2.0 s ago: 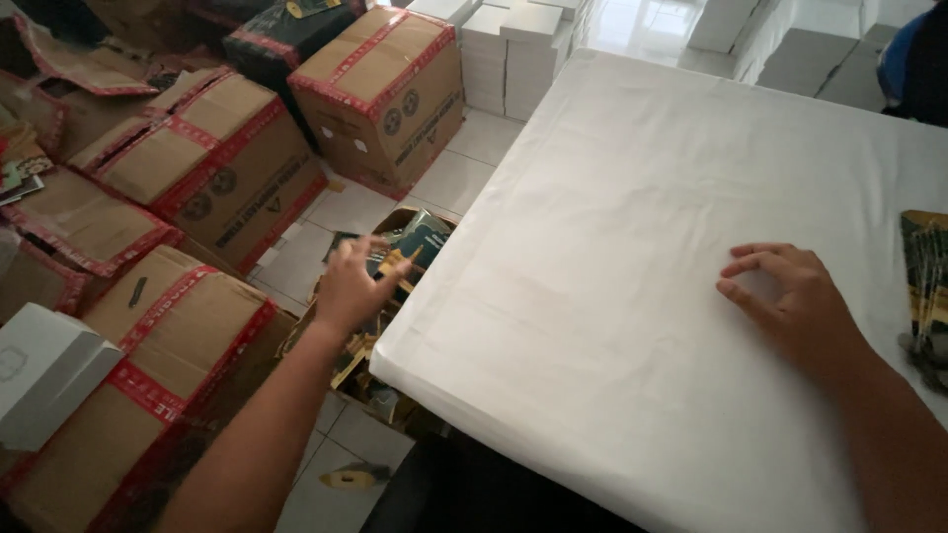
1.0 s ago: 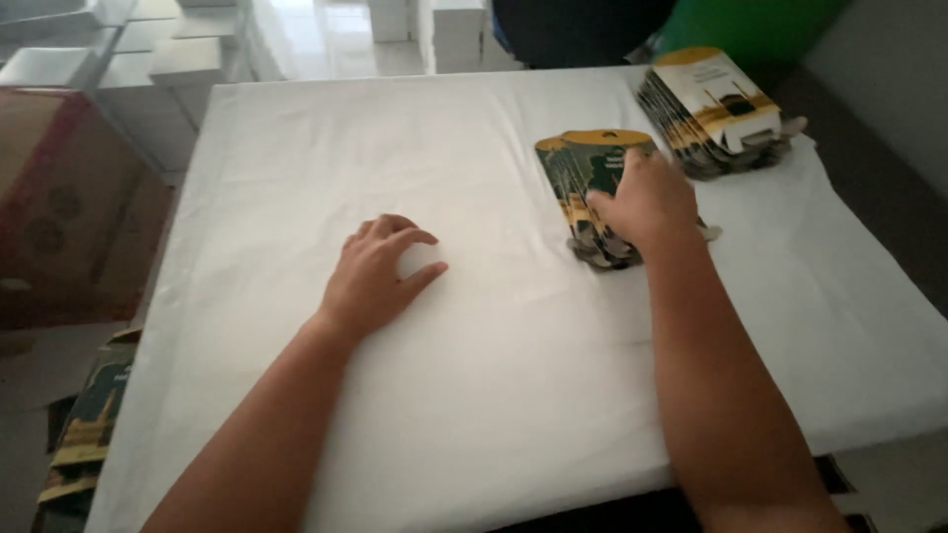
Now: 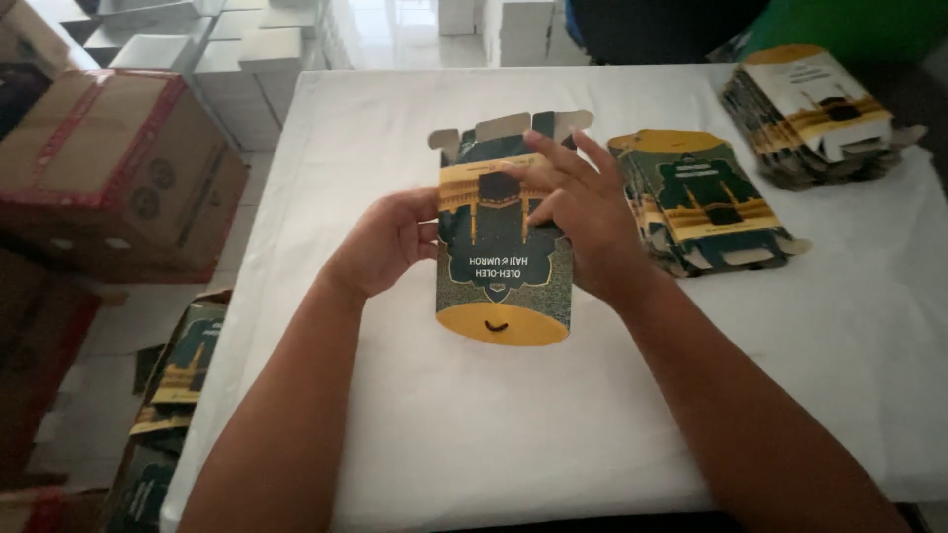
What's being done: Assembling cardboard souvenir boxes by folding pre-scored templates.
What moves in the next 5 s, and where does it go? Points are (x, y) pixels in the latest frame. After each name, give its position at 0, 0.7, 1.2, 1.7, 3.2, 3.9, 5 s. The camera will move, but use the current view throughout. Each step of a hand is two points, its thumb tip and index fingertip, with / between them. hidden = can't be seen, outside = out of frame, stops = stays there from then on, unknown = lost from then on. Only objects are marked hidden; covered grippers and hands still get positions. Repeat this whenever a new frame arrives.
green and gold souvenir box with black cord: (504, 234) (504, 190) (502, 190) (508, 207) (514, 220) (510, 217) (527, 213)
left hand: (433, 188)/(470, 193) (517, 248)/(453, 151) (530, 253)/(456, 145) (491, 238)/(502, 212) (522, 273)/(520, 228) (517, 269)/(509, 245) (541, 282)/(539, 241)
right hand: (508, 227)/(520, 222) (531, 230)/(544, 151) (539, 217)/(618, 135) (545, 222)/(573, 163) (527, 270)/(562, 230) (520, 273)/(539, 245) (553, 262)/(545, 239)

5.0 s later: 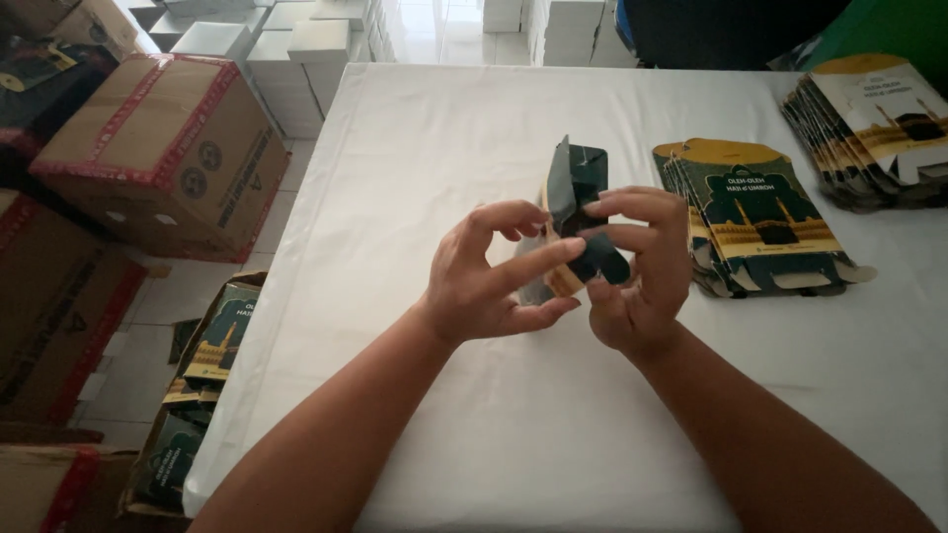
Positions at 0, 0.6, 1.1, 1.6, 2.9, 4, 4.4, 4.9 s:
green and gold souvenir box with black cord: (570, 219) (558, 215) (554, 203) (578, 197) (554, 202) (532, 191) stops
left hand: (575, 291)/(578, 248) (563, 284)/(568, 268) (553, 251)/(536, 209) (531, 228)/(527, 202) (528, 225)/(546, 198) (535, 221)/(520, 185) (505, 198)/(452, 153) (558, 261)/(541, 179)
right hand: (590, 271)/(583, 246) (583, 276)/(574, 251) (573, 271)/(565, 226) (640, 242)/(643, 187) (590, 212)/(576, 179) (559, 222)/(580, 183) (550, 235)/(615, 176) (578, 304)/(561, 221)

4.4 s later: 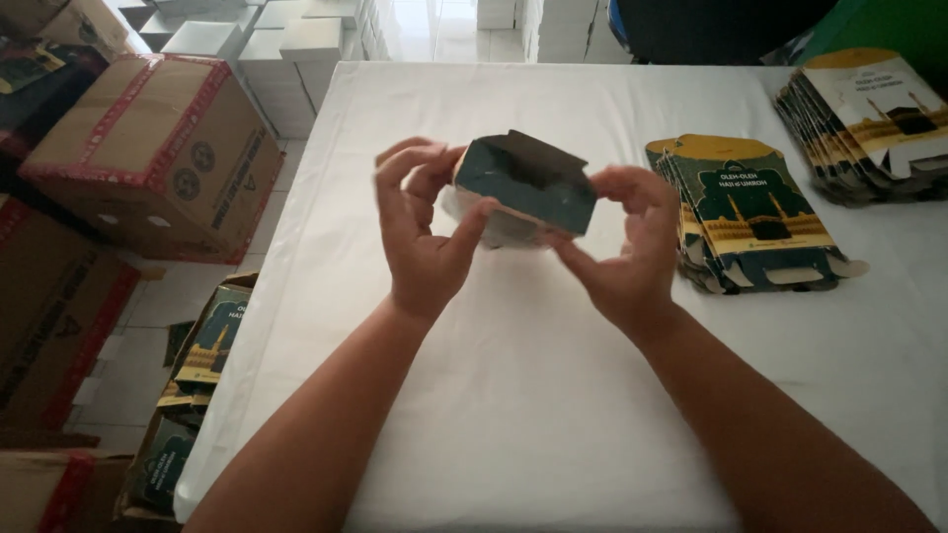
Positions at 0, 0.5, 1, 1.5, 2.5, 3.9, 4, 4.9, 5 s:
green and gold souvenir box with black cord: (521, 190) (526, 190) (557, 222) (551, 213) (542, 220) (548, 178) (547, 203) (518, 199) (529, 206)
left hand: (493, 197)/(439, 153) (548, 261)/(529, 179) (560, 285)/(552, 243) (556, 268)/(532, 228) (528, 266)/(511, 175) (502, 194)/(434, 136) (513, 204)/(448, 133) (531, 242)/(484, 144) (524, 246)/(505, 147)
right hand: (541, 234)/(605, 174) (568, 304)/(551, 220) (563, 276)/(595, 193) (565, 230)/(599, 173) (549, 272)/(590, 163) (582, 197)/(636, 137) (574, 202)/(619, 144) (589, 192)/(602, 189) (596, 197)/(604, 198)

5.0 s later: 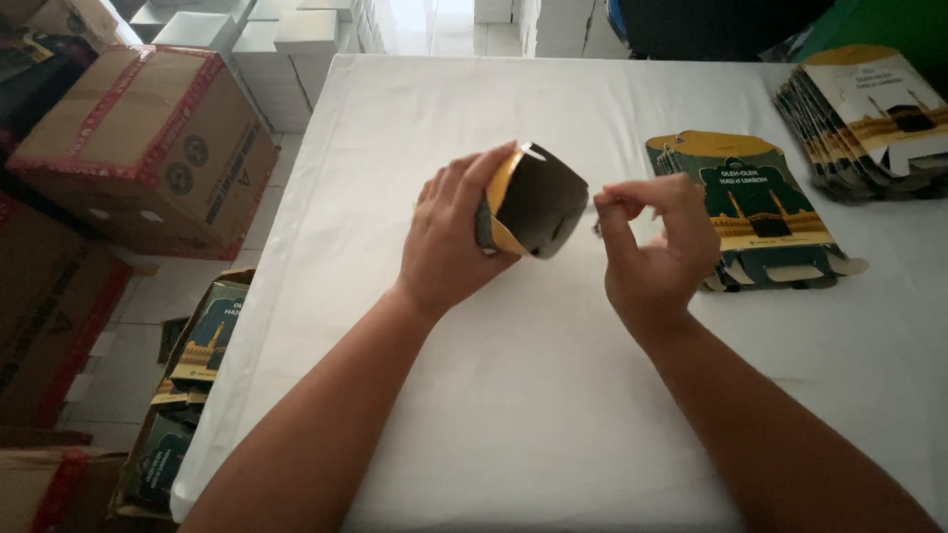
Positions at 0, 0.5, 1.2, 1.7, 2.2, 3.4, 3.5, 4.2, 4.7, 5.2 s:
green and gold souvenir box with black cord: (530, 201) (535, 226) (530, 221) (533, 219) (527, 214) (529, 221) (528, 220) (518, 176) (297, 182) (189, 353)
left hand: (524, 241)/(506, 141) (554, 268)/(533, 168) (506, 208)/(520, 180) (496, 207)/(513, 179) (490, 194)/(484, 181) (495, 195)/(509, 205) (499, 199)/(509, 198) (499, 226)/(450, 132) (268, 220)/(238, 180) (182, 401)/(179, 347)
right hand: (598, 192)/(606, 193) (578, 268)/(549, 232) (573, 220)/(575, 200) (535, 239)/(533, 214) (555, 226)/(608, 172) (578, 211)/(570, 192) (569, 212)/(566, 186) (547, 221)/(546, 197) (538, 244)/(528, 235) (533, 249)/(521, 236)

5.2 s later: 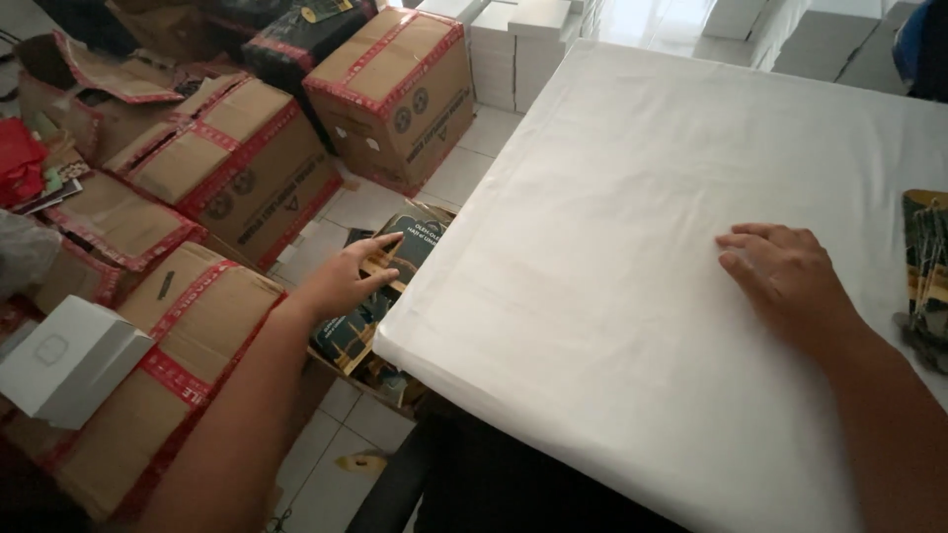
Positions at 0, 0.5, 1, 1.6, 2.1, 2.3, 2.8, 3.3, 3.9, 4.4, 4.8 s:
green and gold souvenir box with orange cord: outside outside outside outside (834, 175) (825, 137) (826, 162) (832, 155) (832, 176) (826, 171) (823, 172)
left hand: (398, 271)/(404, 234) (479, 179)/(490, 142) (708, 258)/(730, 225) (718, 256)/(730, 232) (714, 171)/(736, 190) (706, 166)/(713, 156) (771, 229)/(750, 133) (775, 241)/(761, 136) (757, 228)/(780, 197) (759, 197)/(743, 161) (763, 274)/(796, 217)
right hand: (731, 255)/(717, 242) (733, 261)/(725, 246) (890, 215)/(895, 214) outside (804, 216)/(821, 231) (900, 186)/(925, 162) (826, 214)/(858, 160) (799, 217)/outside (811, 228)/(821, 185) (854, 242)/(860, 200) (753, 266)/(837, 237)

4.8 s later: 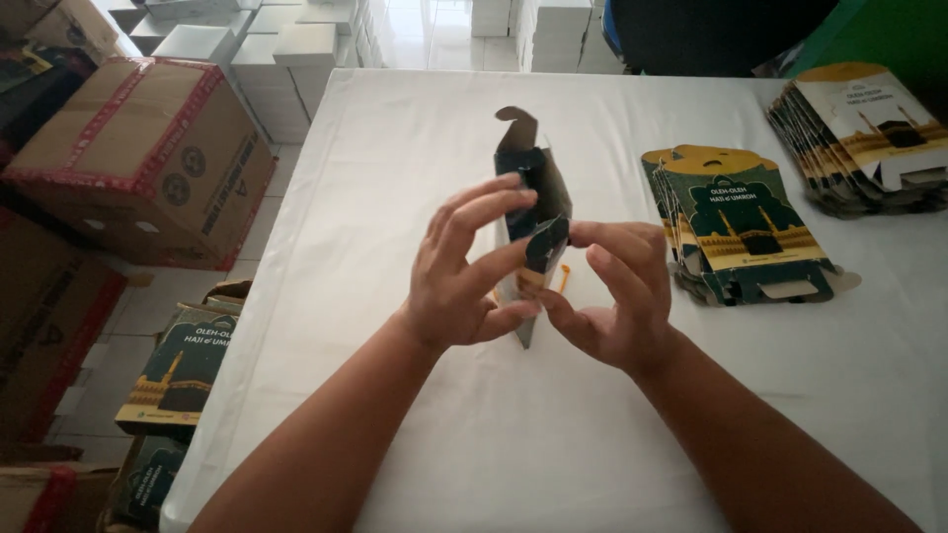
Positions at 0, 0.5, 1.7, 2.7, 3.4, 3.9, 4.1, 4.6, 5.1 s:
green and gold souvenir box with orange cord: (533, 230) (548, 232) (569, 212) (548, 198) (547, 187) (542, 199) (552, 207) (562, 216) (562, 217)
left hand: (543, 311)/(550, 245) (542, 289)/(540, 251) (542, 259)/(533, 203) (538, 266)/(543, 250) (506, 218)/(490, 177) (518, 222)/(518, 188) (525, 236)/(534, 206) (545, 247)/(549, 206) (543, 243)/(537, 206)
right hand: (537, 297)/(585, 262) (540, 283)/(564, 257) (609, 219)/(614, 196) (559, 262)/(555, 251) (661, 215)/(660, 184) (588, 201)/(589, 205) (554, 226)/(564, 205) (556, 224)/(552, 215) (579, 219)/(554, 216)

